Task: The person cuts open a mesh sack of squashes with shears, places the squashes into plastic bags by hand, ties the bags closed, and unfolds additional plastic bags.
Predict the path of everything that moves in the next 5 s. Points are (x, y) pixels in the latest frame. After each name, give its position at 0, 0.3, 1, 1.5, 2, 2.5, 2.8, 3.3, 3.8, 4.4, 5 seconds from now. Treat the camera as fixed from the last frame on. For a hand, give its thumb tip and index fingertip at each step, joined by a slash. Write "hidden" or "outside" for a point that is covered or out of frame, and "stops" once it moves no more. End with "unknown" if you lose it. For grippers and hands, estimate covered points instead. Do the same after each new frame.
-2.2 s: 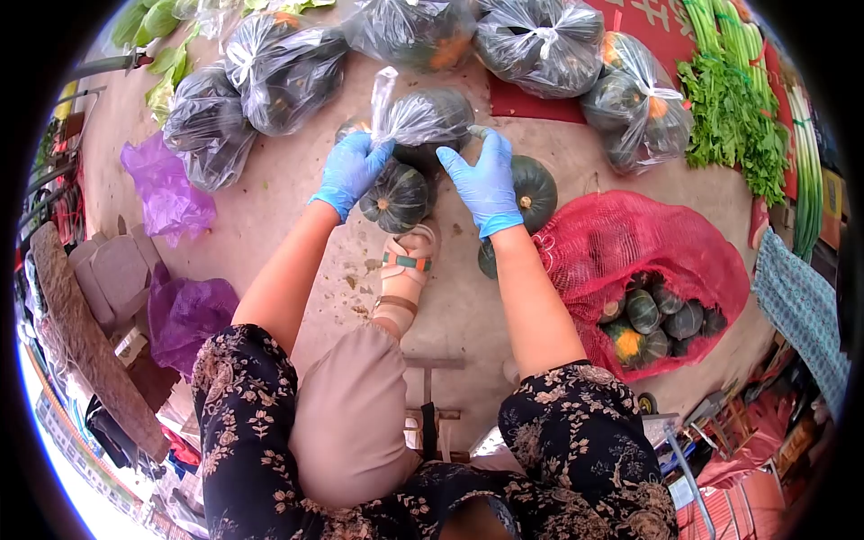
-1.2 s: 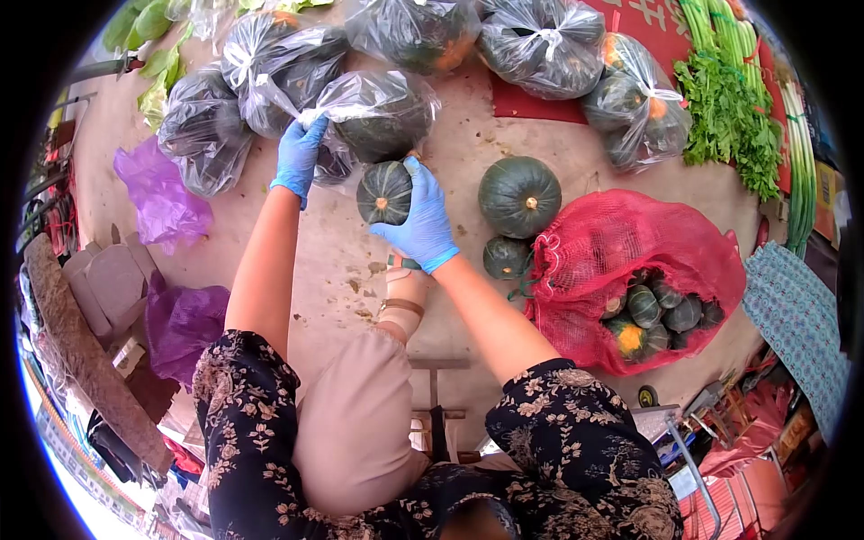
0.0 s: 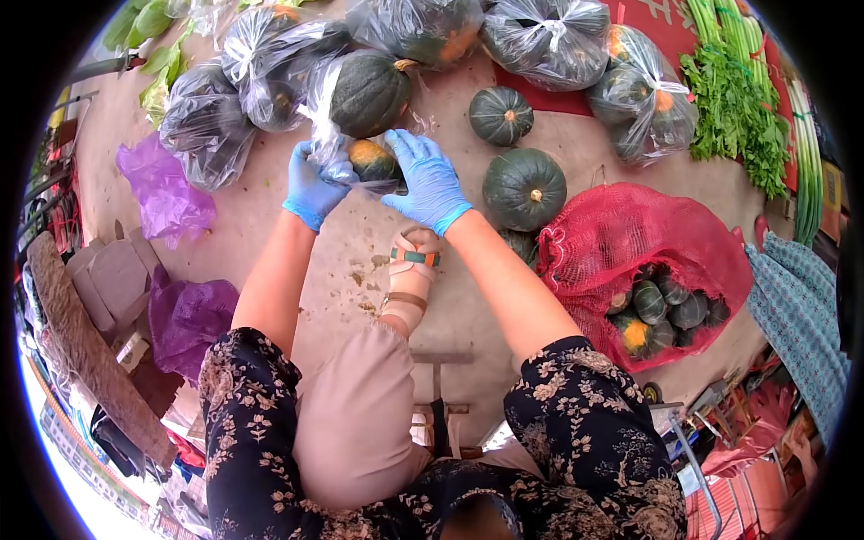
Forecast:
knotted clear plastic bag: (328, 128) (334, 169) (346, 180) (308, 196) (245, 294) outside outside (225, 500) (225, 478) outside hidden
large green squash: (367, 93) (359, 113) stops
small dark squash with a yellow patch: (374, 163) (370, 180) (445, 149) (445, 121) (436, 95) stops
left hand: (318, 141)/(331, 144) (303, 152)/(314, 150) (325, 167)/(331, 163) (276, 223)/(281, 220) (211, 304)/(209, 284) outside outside (223, 478)/(219, 465) (251, 514)/(237, 485) (242, 539)/(229, 533) outside
right hand: (386, 192)/(398, 136) (371, 231)/(386, 173) (471, 159)/(443, 146) (443, 148)/(474, 138) (456, 302)/(456, 280) outside outside (234, 510)/(219, 482) (241, 475)/(237, 464) (237, 523)/(227, 511) outside

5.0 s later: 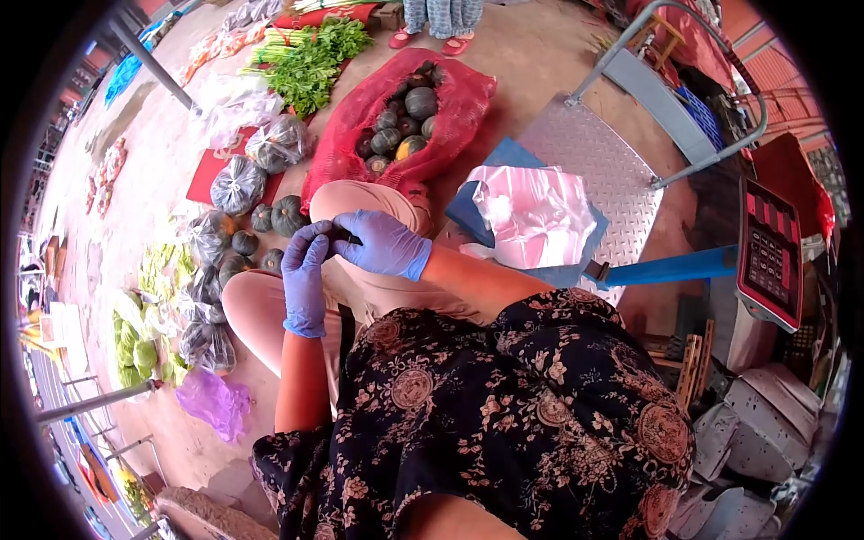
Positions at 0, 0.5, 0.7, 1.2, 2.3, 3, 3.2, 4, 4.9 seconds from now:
left hand: (323, 241)/(327, 226) (399, 170)/(405, 161) (337, 198)/(340, 188) (318, 263)/(321, 259) (326, 267)/(329, 264) (327, 265)/(329, 266) (328, 267)/(332, 263) (326, 270)/(330, 265) (336, 263)/(338, 262)
right hand: (337, 244)/(336, 231) (410, 179)/(413, 169) (344, 207)/(347, 195) (319, 271)/(323, 274) (328, 269)/(332, 274) (330, 269)/(335, 275) (330, 269)/(335, 273) (328, 272)/(334, 275) (341, 248)/(346, 238)

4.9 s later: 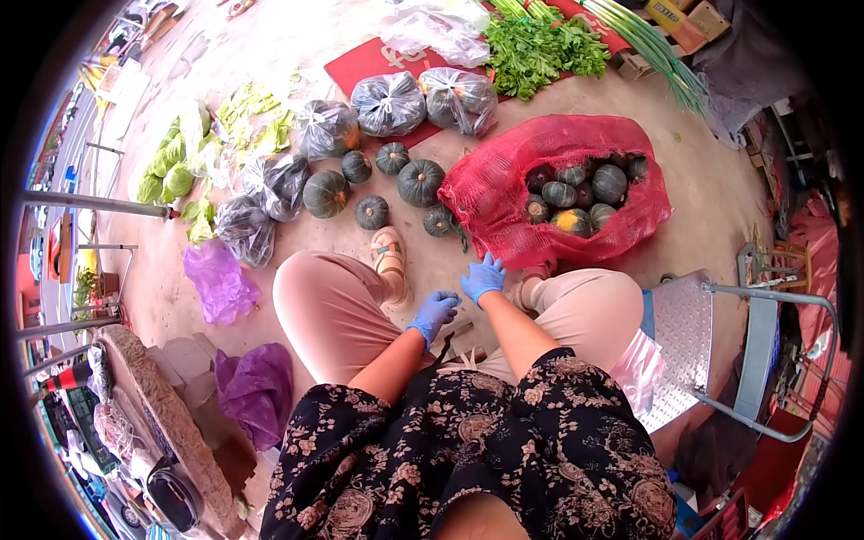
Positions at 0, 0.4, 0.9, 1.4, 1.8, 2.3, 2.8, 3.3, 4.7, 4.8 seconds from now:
red mesh sack of squashes: (556, 189) (556, 189) (556, 189) (552, 190) (557, 194) (578, 180) (571, 183) (579, 185) stops
left hand: (456, 299)/(456, 295) (445, 239)/(453, 239) (461, 236)/(466, 235) (460, 230)/(465, 231) (474, 203)/(458, 207) (523, 146)/(526, 139) (503, 157)/(506, 155) (538, 216)/(546, 208) (627, 353)/(629, 356) (626, 346)/(629, 346)
right hand: (463, 278)/(473, 269) (483, 267)/(500, 243) (484, 268)/(489, 258) (522, 205)/(529, 213) (515, 244)/(514, 252) (594, 209)/(591, 213) (576, 211)/(568, 204) (602, 196)/(592, 182) (626, 365)/(629, 361) (626, 364)/(627, 356)

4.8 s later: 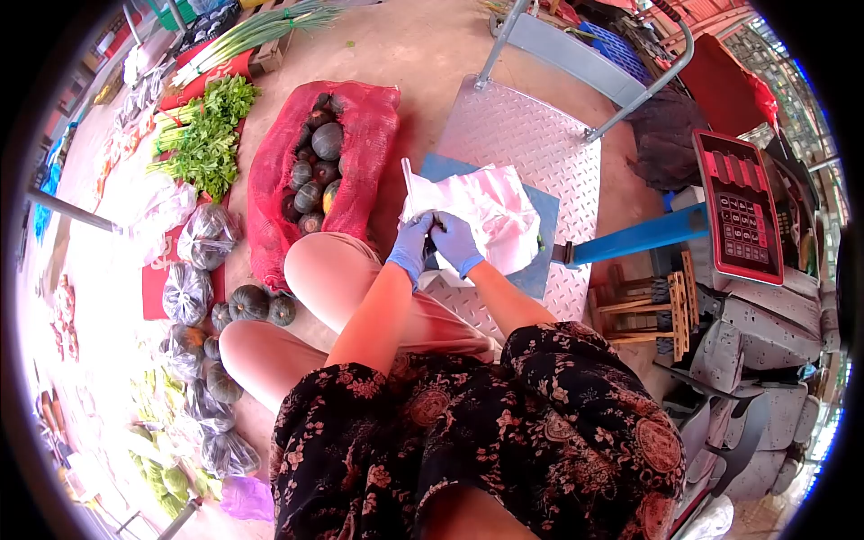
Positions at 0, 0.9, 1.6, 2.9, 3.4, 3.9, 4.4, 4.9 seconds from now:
clear plastic carrier bag: (470, 213) (429, 216) (230, 365) (261, 363) (280, 382) (255, 377) (240, 375) (255, 365)
left hand: (428, 215)/(433, 210) (379, 220)/(395, 215) (245, 379)/(248, 364) (269, 371)/(240, 369) (262, 366)/(264, 362) (241, 389)/(247, 386) (230, 389)/(230, 388) (238, 379)/(240, 378)
right hand: (435, 227)/(428, 222) (473, 193)/(474, 197) (228, 286)/(243, 286) (270, 322)/(258, 323) (260, 337)/(262, 317) (280, 317)/(273, 322) (260, 331)/(257, 320) (271, 310)/(275, 312)

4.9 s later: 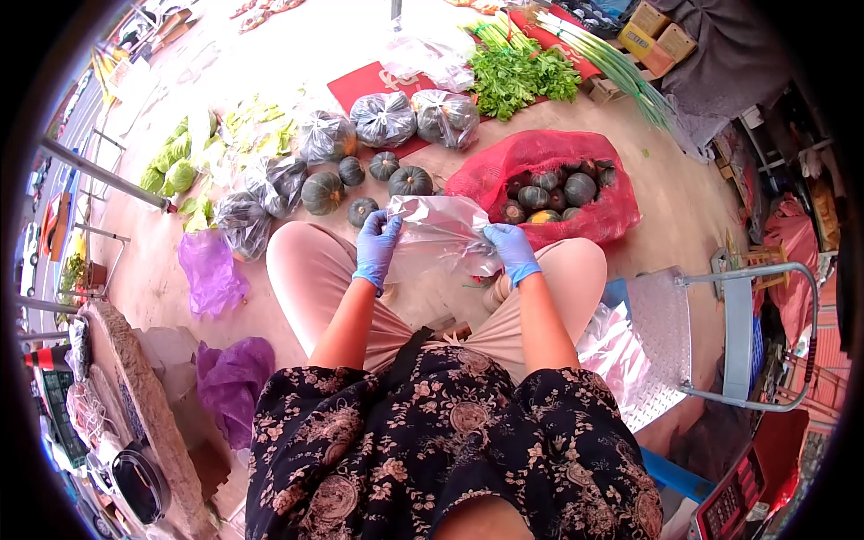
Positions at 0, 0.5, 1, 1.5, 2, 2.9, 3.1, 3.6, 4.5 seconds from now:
clear plastic carrier bag: (437, 232) (457, 232) (445, 250) (475, 248) (460, 231) (442, 250) stops
left hand: (398, 216)/(397, 217) (463, 251)/(458, 247) (408, 224)/(413, 226) (426, 245)/(413, 237) (433, 242)/(415, 198) (409, 235)/(408, 225) (410, 239)/(409, 226) (413, 239)/(410, 229) (420, 257)/(414, 254)
right hand: (483, 225)/(478, 228) (460, 240)/(459, 242) (472, 247)/(476, 254) (518, 213)/(505, 210) (475, 210)/(469, 224) (454, 247)/(459, 246) (457, 247)/(461, 246) (457, 242)/(458, 245) (459, 249)/(461, 258)

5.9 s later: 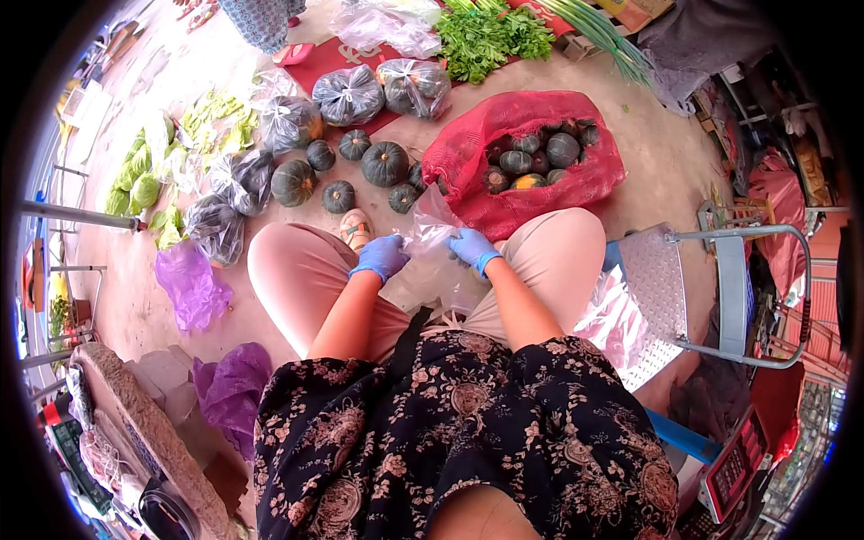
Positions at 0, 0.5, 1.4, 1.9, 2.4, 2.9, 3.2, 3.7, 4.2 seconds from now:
clear plastic carrier bag: (431, 236) (431, 192) (312, 132) (250, 165) stops
large crumpled translucent plastic bag: (387, 27) (387, 27) (387, 27) (387, 27) (384, 24) (382, 23) (376, 22) (376, 133) (404, 163)
left hand: (406, 254)/(400, 245) (429, 241)/(419, 218) (274, 122)/(274, 122) (318, 118)/(322, 126) (411, 79)/(413, 65) (411, 82)/(413, 70) (407, 81)/(408, 71) (304, 113)/(325, 123) (383, 142)/(380, 141)
right hand: (445, 240)/(447, 244) (420, 220)/(406, 223) (393, 84)/(384, 91) (402, 55)/(397, 58) (405, 23)/(408, 21) outside (382, 37)/(373, 36) (389, 206)/(380, 213) (435, 105)/(431, 115)

